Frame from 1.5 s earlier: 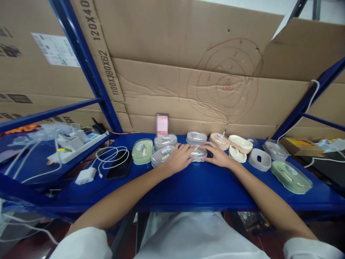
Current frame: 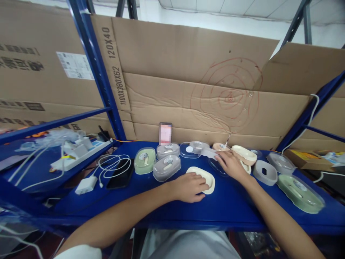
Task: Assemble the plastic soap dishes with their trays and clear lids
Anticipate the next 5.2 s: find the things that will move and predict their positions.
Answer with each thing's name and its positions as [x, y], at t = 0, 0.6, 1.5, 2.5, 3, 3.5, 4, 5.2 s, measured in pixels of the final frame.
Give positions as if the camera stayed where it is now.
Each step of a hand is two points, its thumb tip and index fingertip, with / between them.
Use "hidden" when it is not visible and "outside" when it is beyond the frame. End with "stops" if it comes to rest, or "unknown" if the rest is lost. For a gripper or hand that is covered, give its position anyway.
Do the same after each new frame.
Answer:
grey soap dish insert: [210, 153] [201, 171] [197, 172] [199, 178] [203, 174] [201, 175] [201, 175] [197, 160]
cream soap dish tray: [201, 180] [203, 185] [198, 182] [200, 189] hidden hidden hidden hidden
clear lid with sticker: [190, 150] [190, 150] [190, 150] [190, 150] [193, 161] [200, 171] [201, 171] [197, 156]
clear lid with sticker: [217, 166] [217, 166] [217, 166] [217, 166] [217, 166] hidden hidden [223, 153]
left hand: [205, 198]/[206, 190] [201, 192]/[209, 181] [189, 180]/[190, 176] [191, 188]/[190, 185] [198, 184]/[202, 166] [197, 184]/[197, 168] [197, 185]/[195, 170] [190, 165]/[196, 158]
right hand: [216, 157]/[214, 157] [206, 174]/[203, 172] [205, 183]/[199, 179] [212, 169]/[211, 156] [213, 170]/[209, 162] [206, 182]/[199, 171] [211, 163]/[203, 161] [225, 143]/[226, 143]

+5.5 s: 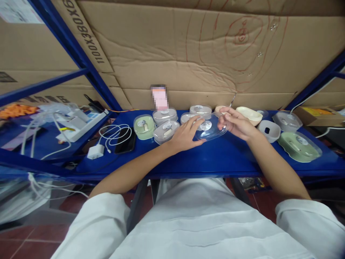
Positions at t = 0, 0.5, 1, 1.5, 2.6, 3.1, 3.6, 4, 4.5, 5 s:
clear lid with sticker: [209, 128] [207, 140] [207, 140] [207, 137] [217, 129] stops
peach soap dish insert: [248, 119] [248, 119] [248, 119] [236, 116] [214, 154] [197, 154] [194, 150] [204, 135] [190, 144] [191, 143]
cream soap dish tray: [250, 114] [248, 114] [246, 104] [213, 113] [212, 113] [199, 127] [203, 130] [186, 158] [191, 158] [192, 155]
left hand: [203, 139]/[204, 121] [202, 155]/[208, 138] [202, 149]/[206, 137] [202, 145]/[206, 138] [212, 167]/[214, 155] [205, 149]/[203, 138] [197, 134]/[196, 132] [182, 166]/[184, 160] [188, 163]/[190, 148] [188, 163]/[191, 145]
right hand: [224, 114]/[218, 112] [232, 113]/[232, 111] [243, 110]/[248, 106] [231, 116]/[238, 111] [217, 121]/[214, 117] [206, 136]/[201, 136] [195, 166]/[187, 156] [205, 145]/[196, 139] [195, 162]/[183, 156] [195, 161]/[187, 149]

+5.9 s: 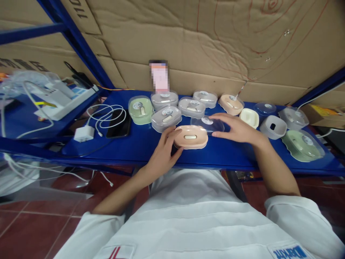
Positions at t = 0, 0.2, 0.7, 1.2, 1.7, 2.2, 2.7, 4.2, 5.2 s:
clear lid with sticker: [209, 124] [192, 131] [189, 132] [189, 132] [206, 91] [209, 88] stops
peach soap dish insert: [191, 137] [191, 136] [189, 136] [189, 136] [206, 95] [208, 92] stops
cream soap dish tray: [249, 117] [249, 117] [249, 117] [249, 117] [249, 117] [248, 118] [190, 137] [196, 154] [196, 156]
grey soap dish insert: [273, 127] [273, 127] [273, 127] [273, 127] [273, 127] [273, 127] [269, 128] [196, 142] [196, 143]
left hand: [181, 146]/[183, 130] [182, 147]/[179, 128] [180, 146]/[181, 131] [180, 146]/[182, 132] [182, 148]/[183, 135] [184, 152]/[187, 143] [187, 158]/[195, 145] [186, 155]/[190, 148] [185, 154]/[189, 145]
right hand: [213, 135]/[207, 118] [202, 142]/[194, 126] [197, 144]/[187, 131] [197, 147]/[188, 129] [207, 105]/[208, 89] [236, 126]/[238, 124] [259, 129]/[262, 119] [250, 108]/[256, 104] [260, 103]/[265, 98]

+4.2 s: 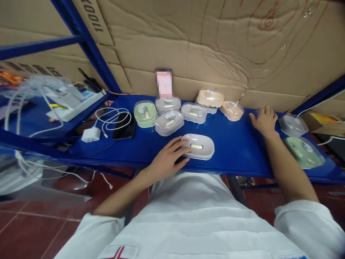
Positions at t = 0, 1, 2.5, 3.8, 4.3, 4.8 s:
grey soap dish insert: [197, 146] [196, 148] [245, 135] [257, 117] stops
clear lid with sticker: [264, 112] [266, 112] [244, 131] [258, 114] stops
green soap dish: [305, 153] [305, 153] [305, 153] [212, 137] [206, 140] [206, 140]
clear lid with sticker: [307, 148] [307, 148] [307, 148] [213, 134] [203, 135] [203, 135]
grey soap dish: [293, 126] [293, 126] [293, 126] [293, 126] [292, 124] [279, 121]
right hand: [250, 115]/[256, 111] [260, 111]/[265, 106] [249, 145]/[247, 130] [221, 151]/[218, 132] [279, 108]/[291, 106] [273, 110]/[285, 111]

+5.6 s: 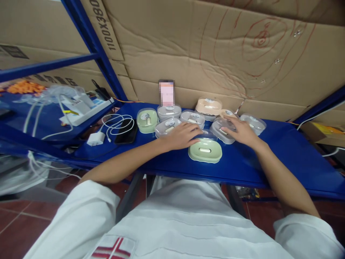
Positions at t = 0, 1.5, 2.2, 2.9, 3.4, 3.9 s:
green soap dish: [205, 150] [206, 144] stops
clear lid with sticker: [203, 135] [188, 134] stops
left hand: [200, 139]/[202, 135] [201, 151]/[204, 153] [202, 155]/[203, 155] stops
right hand: [221, 126]/[221, 116] [236, 118]/[234, 114] [231, 124]/[227, 121] [245, 117]/[248, 114] [253, 119]/[250, 117] [250, 119]/[251, 124]

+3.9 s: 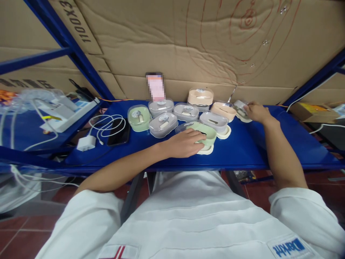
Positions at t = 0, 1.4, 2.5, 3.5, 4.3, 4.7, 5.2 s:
clear lid with sticker: [201, 93] [201, 94] [208, 88] [208, 93] stops
peach soap dish insert: [200, 97] [197, 99] [206, 95] [226, 104] stops
right hand: [243, 106]/[244, 112] [198, 101]/[196, 99] [204, 94]/[198, 88] [200, 102]/[198, 99] [199, 108]/[196, 107] [198, 106]/[197, 101] [198, 107]/[200, 105]

